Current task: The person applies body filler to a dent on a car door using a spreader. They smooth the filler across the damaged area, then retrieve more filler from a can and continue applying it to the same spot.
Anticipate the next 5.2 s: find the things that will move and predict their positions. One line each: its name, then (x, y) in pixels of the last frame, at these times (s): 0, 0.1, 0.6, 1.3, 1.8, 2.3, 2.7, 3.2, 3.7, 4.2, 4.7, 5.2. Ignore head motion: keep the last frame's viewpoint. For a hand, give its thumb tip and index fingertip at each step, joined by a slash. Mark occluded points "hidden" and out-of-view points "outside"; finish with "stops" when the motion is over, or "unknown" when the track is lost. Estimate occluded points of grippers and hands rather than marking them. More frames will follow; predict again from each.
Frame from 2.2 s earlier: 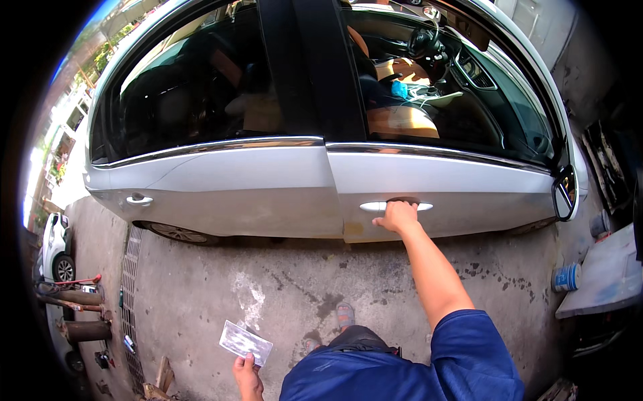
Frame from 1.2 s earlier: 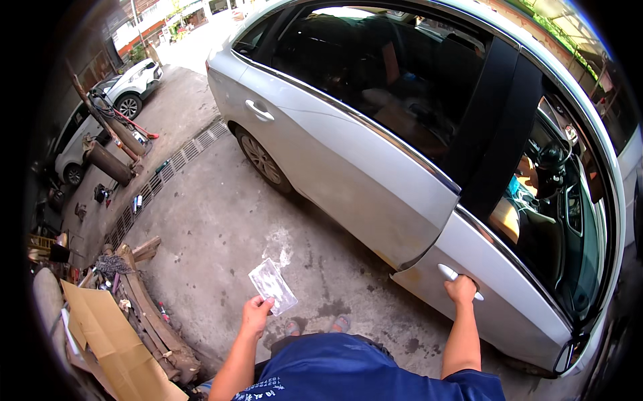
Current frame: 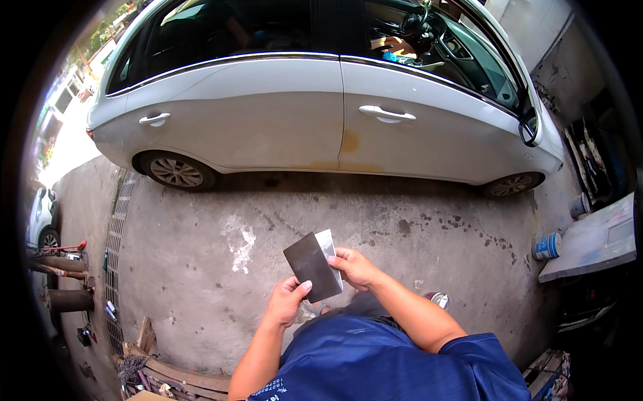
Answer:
dark steel spreader: (311, 267) (319, 274) (395, 313) (393, 333) (366, 322) (385, 325) (381, 319) (402, 325) (408, 325) (414, 325) (415, 327) (389, 326)
stained silver steel spreader: (329, 256) (348, 262) (427, 309) (412, 338) (419, 320) (432, 329) (438, 313) (434, 314) (422, 325) (421, 333) (420, 331) (413, 342)
left hand: (307, 282)/(311, 279) (317, 289)/(320, 283) (399, 316)/(393, 305) (398, 339)/(392, 327) (373, 327)/(369, 312) (389, 330)/(386, 314) (383, 322)/(382, 312) (405, 329)/(402, 317) (408, 331)/(404, 322) (412, 333)/(407, 326) (413, 335)/(408, 328) (392, 331)/(388, 321)
right hand: (329, 255)/(321, 255) (355, 261)/(351, 255) (428, 318)/(434, 302) (415, 345)/(416, 328) (424, 324)/(423, 307) (433, 327)/(427, 327) (443, 310)/(442, 308) (430, 328)/(426, 318) (421, 333)/(421, 322) (422, 340)/(420, 327) (421, 342)/(419, 330) (420, 351)/(420, 342)

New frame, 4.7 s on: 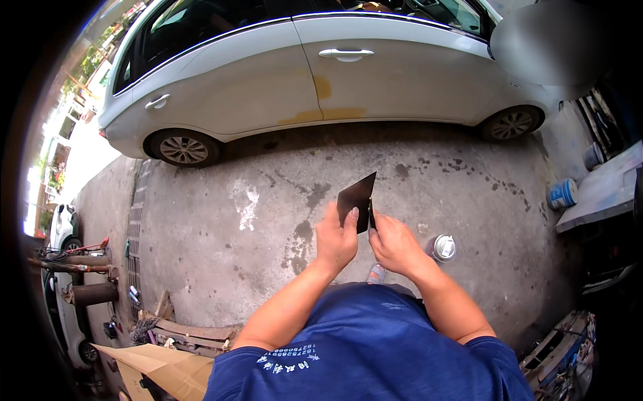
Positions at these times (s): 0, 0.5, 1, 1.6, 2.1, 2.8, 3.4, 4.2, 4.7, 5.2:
dark steel spreader: (356, 203) (336, 211) (343, 216) (352, 225) (330, 220) (335, 202) (316, 179) (319, 189) (314, 181) (324, 183)
stained silver steel spreader: (372, 218) (357, 222) (380, 261) (390, 233) (383, 243) (345, 253) (348, 252) (350, 239) (341, 252) (348, 221)
left hand: (354, 211)/(349, 205) (340, 216)/(335, 206) (345, 218)/(347, 206) (351, 227)/(350, 217) (326, 207)/(347, 203) (323, 191)/(344, 200) (319, 190)/(314, 156) (319, 200)/(318, 162) (314, 193)/(321, 162) (314, 201)/(331, 168)
right hand: (375, 232)/(372, 217) (372, 238)/(363, 219) (382, 250)/(373, 249) (395, 227)/(399, 233) (387, 236)/(384, 217) (349, 231)/(336, 221) (352, 237)/(338, 221) (353, 221)/(337, 208) (350, 229)/(334, 216) (354, 211)/(337, 196)

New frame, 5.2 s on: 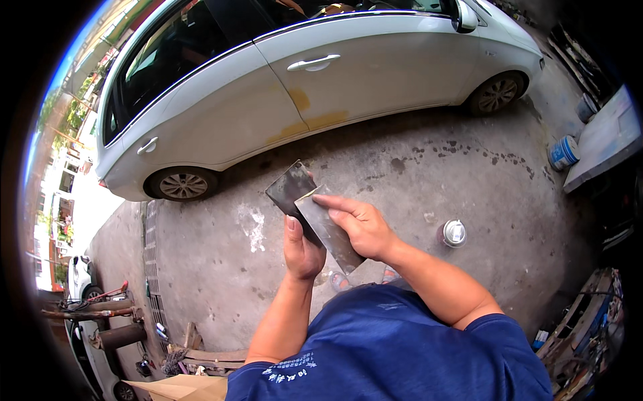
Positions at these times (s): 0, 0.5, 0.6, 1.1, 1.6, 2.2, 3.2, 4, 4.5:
dark steel spreader: (297, 198) (302, 199) (299, 204) (311, 230) (312, 210) (305, 228) (306, 222) (290, 189) (286, 183)
stained silver steel spreader: (331, 230) (325, 240) (331, 222) (341, 223) (326, 236) (337, 225) (344, 227) (331, 242) (334, 221)
left hand: (289, 218)/(304, 183) (280, 227)/(304, 185) (283, 220)/(305, 188) (298, 226)/(310, 201) (301, 220)/(312, 196) (300, 226)/(312, 205) (289, 214)/(306, 196) (284, 200)/(281, 175) (277, 191)/(273, 168)
right hand: (334, 219)/(316, 208) (328, 221)/(308, 207) (334, 211)/(315, 197) (344, 214)/(327, 202) (330, 216)/(314, 197) (342, 211)/(326, 196) (348, 217)/(335, 202) (332, 227)/(317, 216) (332, 212)/(316, 201)

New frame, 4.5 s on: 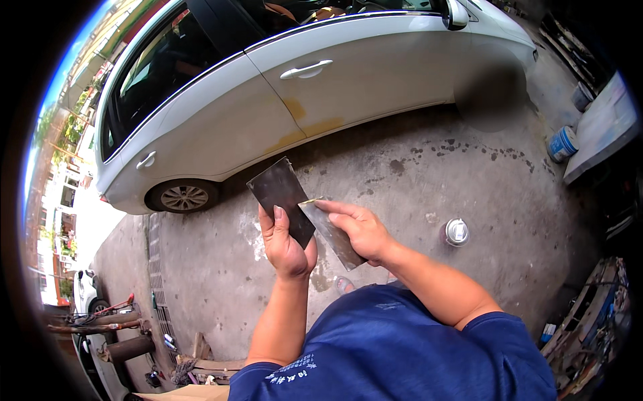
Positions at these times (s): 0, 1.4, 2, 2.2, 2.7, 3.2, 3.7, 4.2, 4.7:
dark steel spreader: (282, 199) (298, 232) (306, 216) (310, 224) (310, 219) (281, 214) (321, 240) (300, 231) (311, 232)
stained silver steel spreader: (333, 234) (358, 203) (332, 251) (339, 241) (357, 178) (342, 265) (348, 207) (328, 232) (371, 242)
left hand: (274, 208)/(268, 185) (287, 215)/(306, 198) (284, 200)/(313, 206) (297, 203)/(301, 194) (309, 216)/(285, 191) (280, 218)/(275, 197) (312, 237)/(316, 217) (301, 226)/(291, 216) (309, 227)/(308, 215)
right hand: (330, 224)/(314, 214) (356, 187)/(339, 167) (325, 238)/(307, 227) (331, 221)/(313, 209) (355, 175)/(342, 159) (340, 250)/(328, 235) (349, 199)/(336, 184) (346, 242)/(334, 231) (369, 235)/(360, 224)

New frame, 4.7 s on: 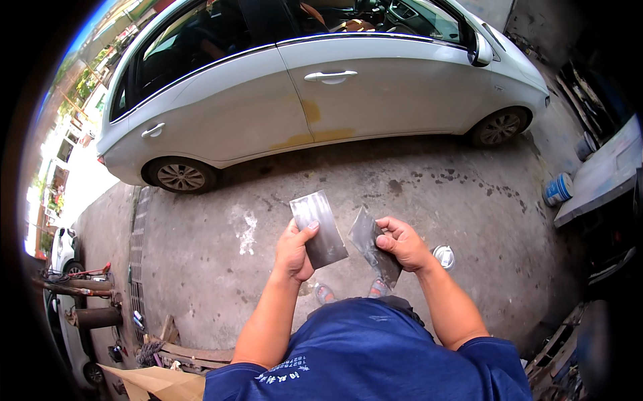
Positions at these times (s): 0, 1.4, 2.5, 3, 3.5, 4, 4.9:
dark steel spreader: (318, 230) (334, 237) (285, 243) (357, 258) (437, 255) (470, 222) (477, 225)
stained silver steel spreader: (375, 248) (348, 269) (349, 256) (402, 250) (482, 261) stops
left hand: (318, 224)/(317, 212) (330, 235)/(327, 231) (281, 221)/(297, 223) (354, 242)/(374, 246) (439, 231)/(447, 238) (464, 204)/(477, 209) (460, 194)/(482, 217)
right hand: (375, 241)/(366, 230) (341, 253)/(347, 257) (353, 244)/(357, 254) (406, 248)/(409, 237) (488, 265)/(488, 234) (483, 263)/(503, 236) (485, 258)/(507, 231)

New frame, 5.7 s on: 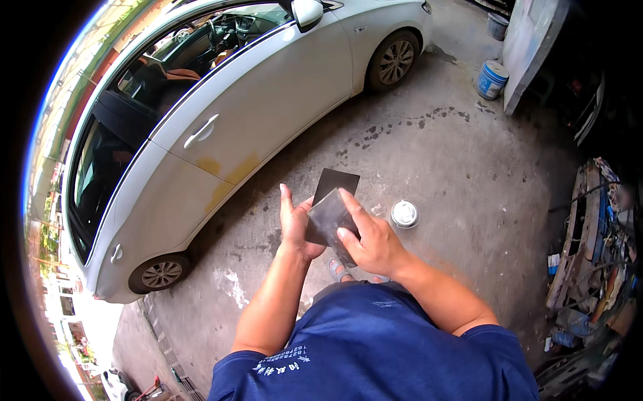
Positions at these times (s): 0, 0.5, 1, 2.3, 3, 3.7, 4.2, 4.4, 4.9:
dark steel spreader: (331, 200) (336, 212) (330, 205) (318, 236) (352, 252) (343, 228) (351, 197) (361, 186) (387, 193)
stained silver steel spreader: (336, 225) (370, 195) hidden (383, 224) (395, 224) (379, 211) (406, 171) (420, 174) (448, 177)
left hand: (283, 187)/(338, 190) (323, 202)/(325, 192) (321, 199)/(317, 185) (322, 200)/(330, 216) (372, 224)/(367, 230) (358, 199)/(360, 204) (353, 162)/(364, 183) (358, 164)/(364, 173) (385, 187)/(380, 181)
right hand: (347, 236)/(349, 190) (370, 207)/(376, 184) (374, 237)/(366, 223) (380, 216)/(393, 212) (393, 214)/(407, 211) (372, 203)/(384, 200) (413, 158)/(412, 163) (421, 163)/(415, 152) (455, 159)/(434, 174)

